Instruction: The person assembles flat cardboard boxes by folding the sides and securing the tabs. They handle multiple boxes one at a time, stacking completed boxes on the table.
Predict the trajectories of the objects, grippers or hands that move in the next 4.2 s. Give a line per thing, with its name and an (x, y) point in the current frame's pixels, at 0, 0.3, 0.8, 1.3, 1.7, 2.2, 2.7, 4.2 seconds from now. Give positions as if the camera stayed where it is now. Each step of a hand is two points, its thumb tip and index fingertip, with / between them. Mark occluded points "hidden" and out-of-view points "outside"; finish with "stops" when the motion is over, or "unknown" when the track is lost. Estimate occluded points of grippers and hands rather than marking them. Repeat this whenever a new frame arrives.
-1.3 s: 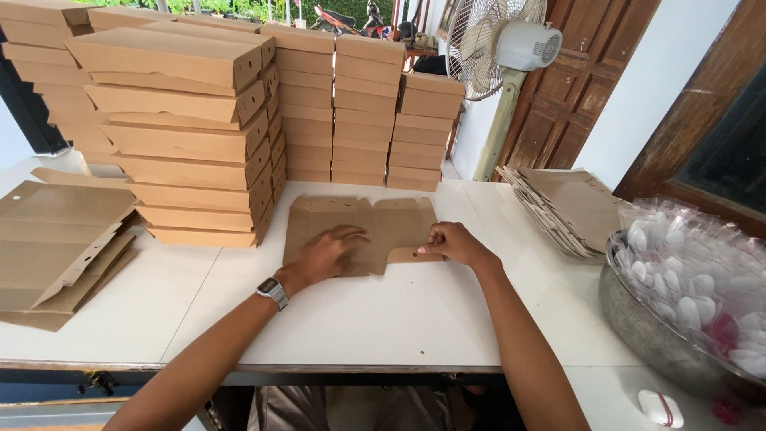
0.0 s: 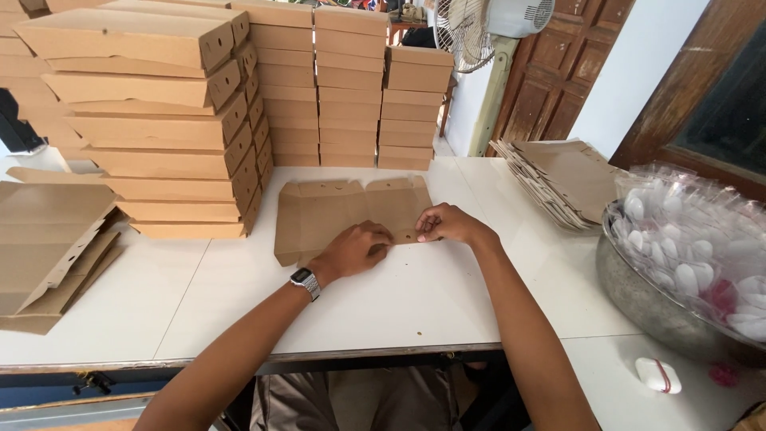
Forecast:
left hand: (387, 249)/(389, 249) (385, 250)/(389, 249) (384, 261)/(388, 244) (371, 265)/(383, 242) (372, 264)/(384, 239) (367, 233)/(371, 223) (375, 240)/(374, 236) (376, 243)/(375, 239)
right hand: (418, 243)/(418, 232) (426, 245)/(420, 231) (430, 243)/(420, 231) (435, 244)/(420, 232) (429, 233)/(418, 231) (428, 224)/(420, 230) stops

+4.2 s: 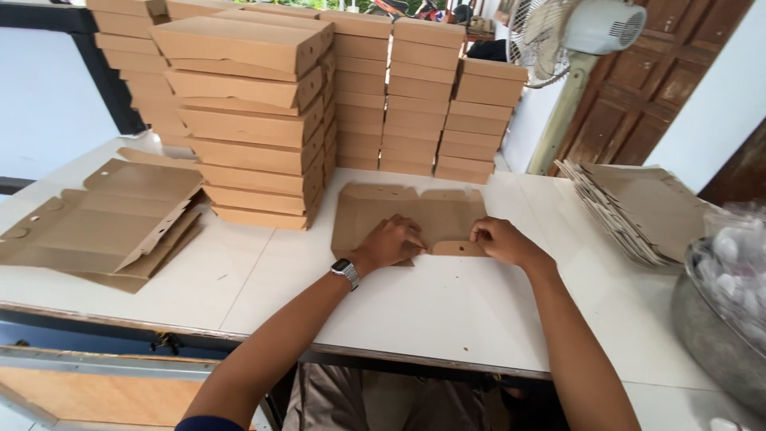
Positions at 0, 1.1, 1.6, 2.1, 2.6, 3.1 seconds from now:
left hand: (421, 252)/(421, 248) (422, 270)/(435, 249) (414, 234)/(418, 226) (409, 231)/(408, 227) (398, 222)/(395, 215) (400, 234)/(394, 233)

